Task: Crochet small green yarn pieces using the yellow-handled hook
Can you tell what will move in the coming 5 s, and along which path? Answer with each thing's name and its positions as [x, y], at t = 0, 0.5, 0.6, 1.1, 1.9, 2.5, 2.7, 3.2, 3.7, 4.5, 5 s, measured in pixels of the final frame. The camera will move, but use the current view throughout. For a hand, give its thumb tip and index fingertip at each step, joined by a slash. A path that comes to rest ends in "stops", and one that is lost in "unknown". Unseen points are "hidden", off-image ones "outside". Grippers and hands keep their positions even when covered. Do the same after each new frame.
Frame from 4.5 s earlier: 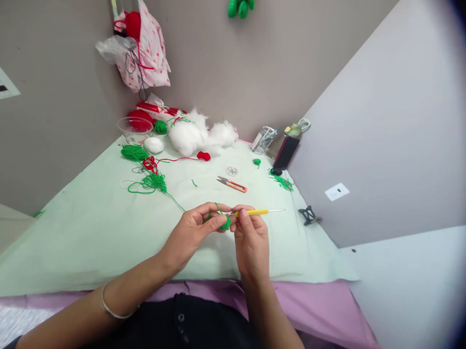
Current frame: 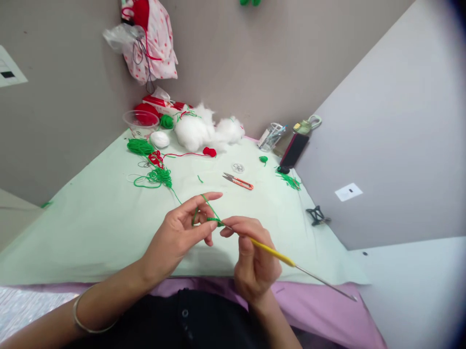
yellow-handled crochet hook: [269, 250] [227, 265] [259, 239] [252, 239] [251, 247] [243, 247] [268, 232] [266, 219] [258, 222] [271, 227] [273, 228]
left hand: [221, 219]/[222, 196] [213, 217]/[216, 198] [213, 214]/[219, 200] [222, 211]/[227, 202] [223, 219]/[221, 196] [225, 215]/[227, 200] [221, 211]/[225, 202] [221, 217]/[227, 204] [227, 219]/[229, 205] [225, 218]/[227, 201] [225, 218]/[226, 201]
right hand: [244, 235]/[230, 229] [218, 231]/[208, 221] [235, 224]/[222, 218] [235, 223]/[227, 214] [229, 228]/[218, 219] [227, 224]/[219, 215] [240, 221]/[232, 215] [252, 213]/[242, 215] [242, 219]/[232, 217] [253, 221]/[241, 220] [255, 222]/[242, 222]

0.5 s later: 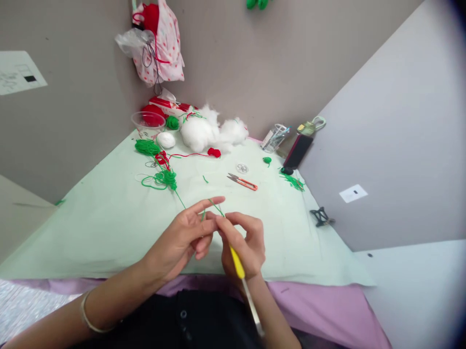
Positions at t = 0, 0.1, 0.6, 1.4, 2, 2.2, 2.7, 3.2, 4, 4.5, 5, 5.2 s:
yellow-handled crochet hook: [237, 263] [269, 239] [261, 238] [260, 246] [252, 247] [276, 232] [274, 219] [266, 222] [279, 227] [282, 229] [280, 226] [272, 229]
small green crochet piece: [217, 219] [218, 219] [229, 219] [223, 217] [224, 215] [223, 213] [224, 221] [228, 220] [229, 223] [230, 223] [231, 226] [233, 228]
left hand: [223, 216]/[224, 198] [223, 213]/[227, 200] [230, 211]/[234, 202] [232, 218]/[229, 197] [234, 215]/[235, 200] [229, 211]/[233, 202] [230, 216]/[235, 204] [236, 219]/[237, 206] [234, 218]/[234, 201] [234, 217]/[234, 201] [236, 221]/[230, 193] [238, 227]/[223, 188]
right hand: [227, 230]/[219, 220] [243, 224]/[232, 217] [243, 223]/[237, 213] [237, 228]/[228, 218] [235, 224]/[229, 214] [248, 221]/[242, 214] [260, 213]/[250, 215] [251, 218]/[241, 216] [261, 221]/[249, 220] [263, 222]/[250, 222] [261, 221]/[250, 222] [255, 224]/[245, 224]

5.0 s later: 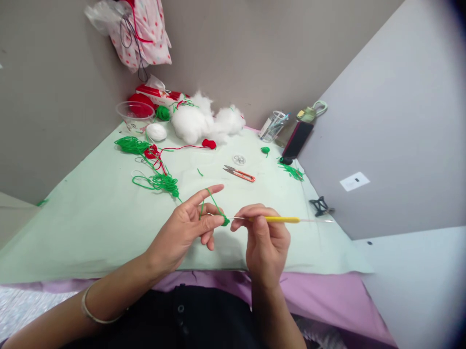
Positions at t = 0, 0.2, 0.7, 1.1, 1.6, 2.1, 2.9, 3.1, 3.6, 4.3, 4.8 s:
yellow-handled crochet hook: [277, 219] [268, 223] [266, 219] [265, 226] [272, 239] [262, 241] [268, 235] [263, 224] [276, 238] [289, 226] [257, 239]
small green crochet piece: [225, 221] [227, 222] [226, 220] [226, 218] [225, 215] [219, 216] [222, 213] [227, 217] [219, 215] [223, 209] [228, 219]
left hand: [229, 216]/[223, 186] [231, 222]/[216, 181] [229, 223]/[216, 181] [231, 223]/[216, 181] [232, 216]/[217, 181] [227, 221]/[210, 177] [227, 209]/[230, 196] [231, 213]/[230, 193] [227, 217]/[227, 193] [227, 206]/[229, 187] [231, 208]/[238, 196]
right hand: [256, 215]/[244, 217] [250, 217]/[239, 218] [252, 214]/[241, 214] [246, 217]/[234, 214] [251, 220]/[240, 215] [235, 227]/[226, 217] [244, 220]/[235, 214] [246, 213]/[235, 211] [249, 225]/[238, 218] [259, 215]/[249, 211] [237, 215]/[230, 209]

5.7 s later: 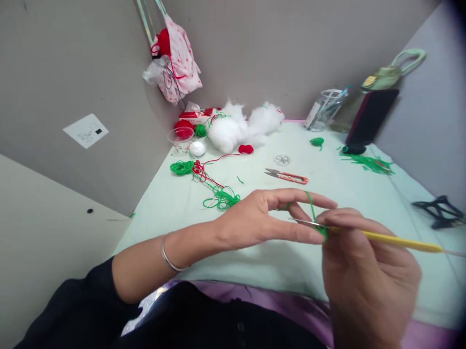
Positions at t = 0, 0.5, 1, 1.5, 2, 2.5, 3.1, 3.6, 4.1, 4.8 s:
yellow-handled crochet hook: [386, 238] [363, 228] [346, 224] [358, 260] [319, 271] [351, 228] [347, 260] [312, 272] [353, 236] [351, 234]
small green crochet piece: [322, 233] [301, 224] [274, 227] [274, 224] [277, 229] [285, 229] [278, 225] [274, 224] [277, 225] [286, 229]
left hand: [335, 246]/[343, 209] [308, 224]/[307, 198] [282, 225]/[278, 202] [283, 220]/[282, 204] [285, 220]/[287, 207] [290, 229]/[290, 210] [284, 223]/[283, 205] [286, 224]/[284, 203] [281, 223]/[281, 205] [293, 228]/[283, 198]
right hand: [343, 228]/[331, 224] [329, 216]/[319, 212] [325, 221]/[303, 222] [306, 236]/[292, 226] [293, 236]/[283, 225] [323, 222]/[307, 221] [306, 236]/[293, 225] [290, 236]/[282, 226] [324, 227]/[307, 224] [329, 228]/[310, 226]

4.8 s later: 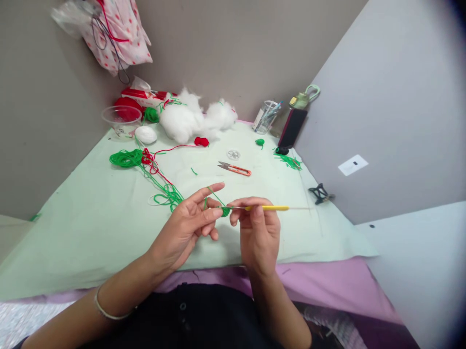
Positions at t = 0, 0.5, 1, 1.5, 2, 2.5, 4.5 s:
yellow-handled crochet hook: [267, 207] [256, 244] [267, 224] [264, 214] [273, 218] [275, 220] hidden
small green crochet piece: [225, 210] [218, 212] [227, 213] [227, 213] [218, 211] [218, 206] [337, 188]
loose tangle of green yarn: [170, 197] [170, 197] [170, 197] [170, 197] [170, 197] [170, 197] [177, 176]
left hand: [229, 208]/[226, 184] [230, 219]/[221, 182] [234, 211]/[232, 188] [228, 208]/[230, 190] [225, 212]/[227, 191] [221, 205]/[225, 186] [167, 156]/[165, 159]
right hand: [254, 205]/[242, 205] [232, 228]/[223, 215] [241, 213]/[229, 206] [245, 207]/[236, 205] [252, 214]/[238, 208] [253, 211]/[239, 206] [341, 170]/[340, 172]

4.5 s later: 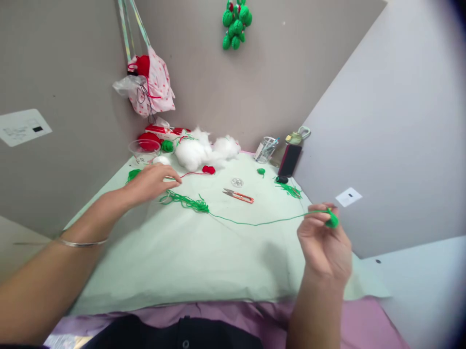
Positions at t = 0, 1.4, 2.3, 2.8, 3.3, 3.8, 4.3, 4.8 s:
yellow-handled crochet hook: hidden [258, 237] [268, 231] [277, 248] [277, 244] [279, 246] [274, 232] [277, 249]
small green crochet piece: [332, 220] [232, 258] [235, 237] [226, 235] [229, 234] [225, 230] [230, 236] [228, 232]
loose tangle of green yarn: [188, 202] [200, 203] stops
left hand: [182, 184]/[179, 186] [188, 170]/[225, 191] [237, 235]/[239, 216] [232, 235]/[234, 219] [231, 229]/[231, 210] [230, 226]/[232, 215] [234, 233]/[234, 215] [233, 228]/[236, 216]
right hand: [333, 204]/[333, 205] [250, 235]/[239, 239] [259, 227]/[250, 229] [256, 242]/[245, 234] [258, 236]/[247, 232] [257, 237]/[248, 231] [265, 230]/[253, 231] [253, 238]/[244, 230]

